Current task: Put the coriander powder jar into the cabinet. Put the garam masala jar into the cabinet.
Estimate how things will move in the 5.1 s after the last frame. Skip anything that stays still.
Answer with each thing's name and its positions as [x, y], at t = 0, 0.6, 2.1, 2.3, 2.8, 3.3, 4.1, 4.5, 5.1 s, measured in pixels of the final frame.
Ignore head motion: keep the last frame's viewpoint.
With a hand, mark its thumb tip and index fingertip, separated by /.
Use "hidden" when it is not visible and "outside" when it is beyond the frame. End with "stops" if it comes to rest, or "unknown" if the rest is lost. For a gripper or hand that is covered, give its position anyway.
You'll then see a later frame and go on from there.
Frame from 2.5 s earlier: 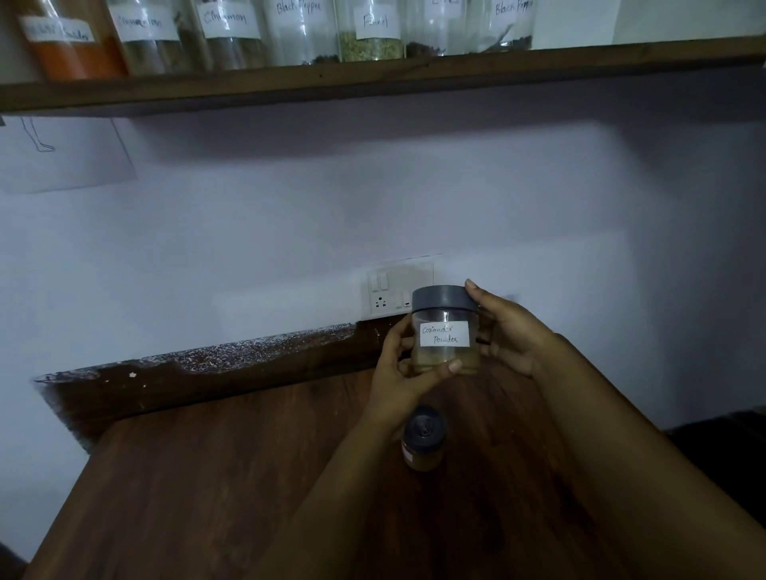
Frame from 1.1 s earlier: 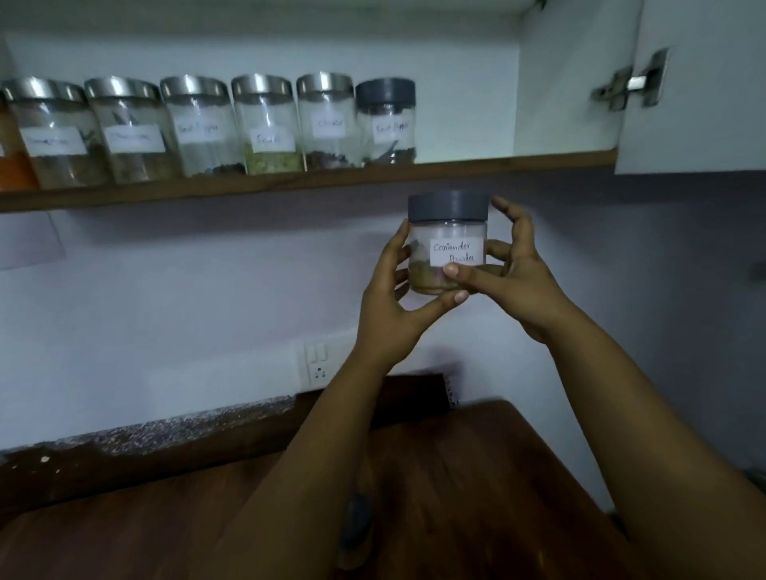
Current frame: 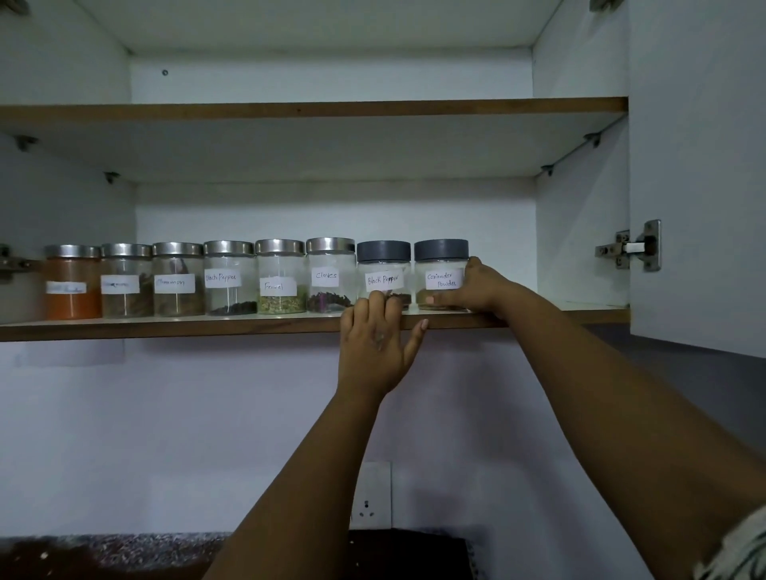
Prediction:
grey-lidded garam masala jar: outside outside outside outside outside outside [276, 517] [328, 463] [463, 341]
left hand: [416, 317]/[391, 310] [415, 318]/[390, 314] [335, 560]/[309, 511] outside outside outside outside/[221, 498] [287, 521]/[271, 445] [436, 397]/[404, 319]
right hand: [423, 301]/[457, 269] [427, 305]/[465, 264] [384, 502]/[424, 447] outside/[357, 579] outside [245, 570]/[263, 562] [220, 577]/[267, 498] [281, 505]/[336, 438] [406, 378]/[482, 309]

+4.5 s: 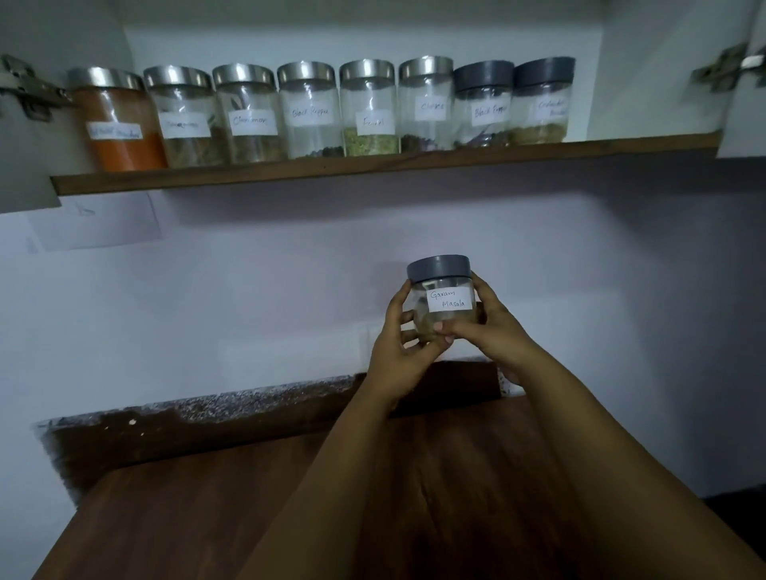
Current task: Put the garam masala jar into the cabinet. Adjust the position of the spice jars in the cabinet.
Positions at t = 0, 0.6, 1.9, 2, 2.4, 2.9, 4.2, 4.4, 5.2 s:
grey-lidded garam masala jar: [443, 297] [606, 158] [607, 99] [609, 100] [600, 99] stops
steel-lidded red chilli powder jar: [117, 122] [117, 122] [117, 122] [117, 122] [117, 122] [117, 122] [178, 142] [174, 139] [158, 124]
steel-lidded cinnamon jar: [188, 117] [188, 117] [188, 117] [188, 117] [188, 117] [188, 117] [212, 136] [213, 134] [216, 125]
left hand: [452, 331]/[412, 278] [602, 208]/[564, 137] [558, 138]/[536, 146] [558, 137]/[537, 147] [542, 132]/[536, 112] [301, 97]/[289, 68] [149, 98]/[147, 92] unknown
right hand: [435, 323]/[460, 271] [582, 191]/[640, 122] [596, 127]/[638, 85] [596, 125]/[649, 73] [620, 99]/[656, 84] [313, 81]/[333, 42] [198, 85]/[195, 75] unknown

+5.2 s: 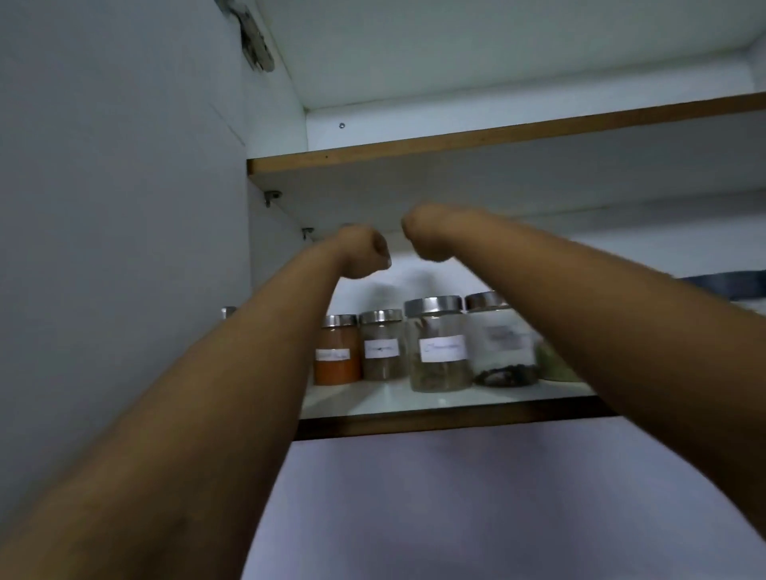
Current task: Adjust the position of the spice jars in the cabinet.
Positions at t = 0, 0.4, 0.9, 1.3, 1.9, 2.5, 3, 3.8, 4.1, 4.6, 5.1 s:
steel-lidded cinnamon jar: [438, 343] [438, 344] [435, 343] [431, 343] [431, 341] [427, 338] stops
steel-lidded black pepper jar: [502, 341] [502, 341] [493, 338] [480, 339] [479, 338] [489, 338] stops
steel-lidded fennel jar: [557, 361] [557, 361] [557, 361] [557, 361] [557, 361] [557, 361] [568, 333] [534, 333] [534, 333] [542, 329] [542, 329]
steel-lidded cloves jar: [635, 319] [635, 319] [635, 319] [635, 319] [635, 319] [635, 319] [631, 329] [577, 329] stops
left hand: [389, 259]/[385, 257] [467, 287]/[454, 284] [443, 308]/[446, 301] [437, 311]/[441, 305] [441, 304]/[436, 286] [592, 254]/[571, 255] [586, 291]/[564, 285] [539, 298]/[528, 295] [537, 297]/[526, 295] [548, 286]/[542, 274] [649, 224]/[637, 227]
right hand: [430, 238]/[419, 233] [502, 276]/[494, 271] [489, 291]/[486, 291] [475, 300]/[474, 297] [482, 302]/[473, 296] [627, 241]/[614, 239] [632, 271]/[615, 272] [584, 291]/[572, 290] [581, 289]/[567, 287] [577, 282]/[557, 264] outside/[727, 181]

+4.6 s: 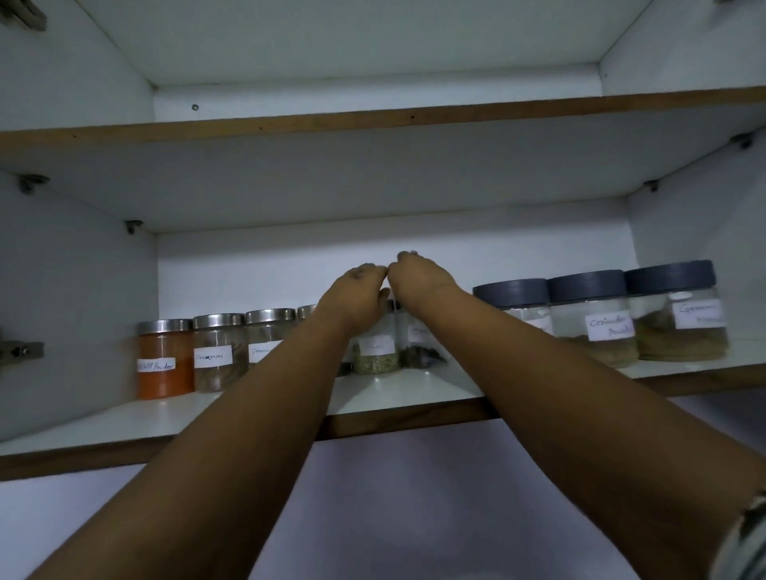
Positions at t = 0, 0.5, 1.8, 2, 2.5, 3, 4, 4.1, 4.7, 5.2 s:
grey-lidded coriander powder jar: [594, 318] [594, 318] [533, 324] [525, 325] [526, 325] stops
grey-lidded garam masala jar: [677, 311] [677, 311] [677, 311] [677, 311] [677, 311] [677, 311] [644, 314] [636, 315] [596, 316] [578, 317]
grey-lidded black pepper jar: [516, 309] [516, 309] [486, 329] [481, 329] stops
left hand: [382, 290]/[383, 276] [440, 229]/[437, 231] [491, 302]/[481, 295] [487, 301]/[476, 293] [485, 299]/[474, 285] [601, 322]/[576, 350] [625, 352]/[619, 384] [625, 355]/[619, 384] [625, 351]/[615, 382] [626, 352]/[614, 380]
right hand: [408, 285]/[397, 267] [545, 195]/[514, 187] [536, 293]/[526, 287] [527, 295]/[520, 288] [528, 298]/[516, 288] [612, 208]/[582, 202] [653, 266]/[639, 269] [643, 267]/[630, 269] [597, 277]/[591, 278] [585, 288]/[575, 285]

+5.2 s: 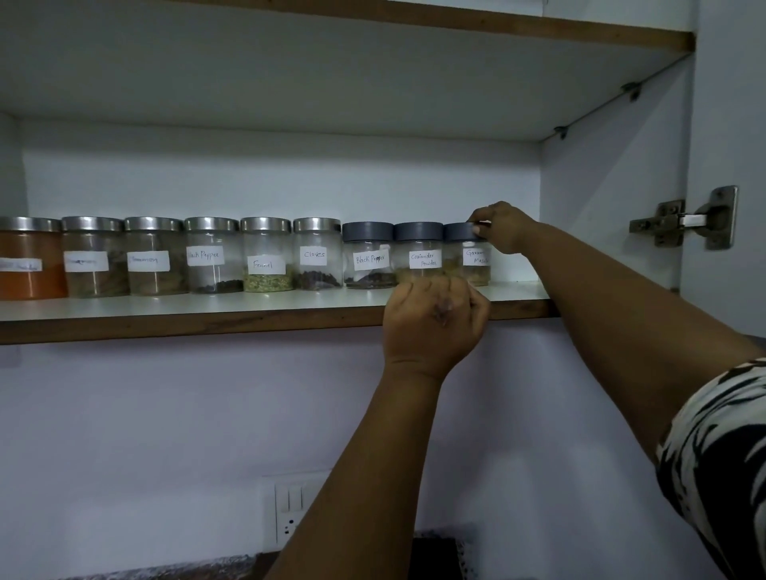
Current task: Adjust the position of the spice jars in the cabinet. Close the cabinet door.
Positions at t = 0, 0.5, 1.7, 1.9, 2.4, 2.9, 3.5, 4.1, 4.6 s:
wooden cabinet door with key: [728, 167] [728, 167] [728, 167] [728, 167] [728, 167] [728, 167] hidden outside [533, 34]
left hand: [457, 278]/[448, 303] [457, 279]/[449, 302] [457, 283]/[450, 303] [461, 294]/[452, 313] [451, 332]/[421, 291] unknown
right hand: [475, 227]/[471, 224] [473, 226]/[471, 223] [478, 248]/[491, 213] [469, 262]/[481, 229] [512, 276]/[522, 237] unknown

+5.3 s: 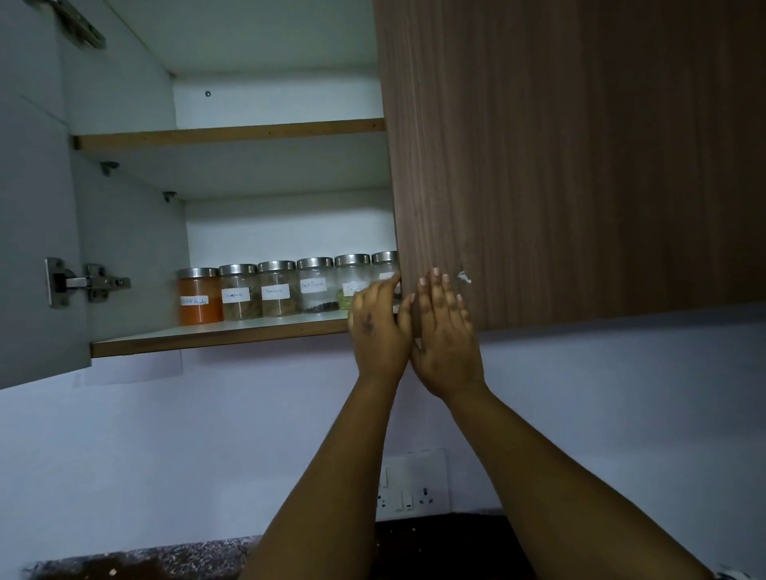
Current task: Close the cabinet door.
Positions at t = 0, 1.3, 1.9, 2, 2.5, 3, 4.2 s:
wooden cabinet door with key: [527, 149] [536, 105] stops
plain wooden cabinet door: [38, 191] [38, 191] [67, 98] [80, 99] [259, 116] [262, 144] [234, 167]

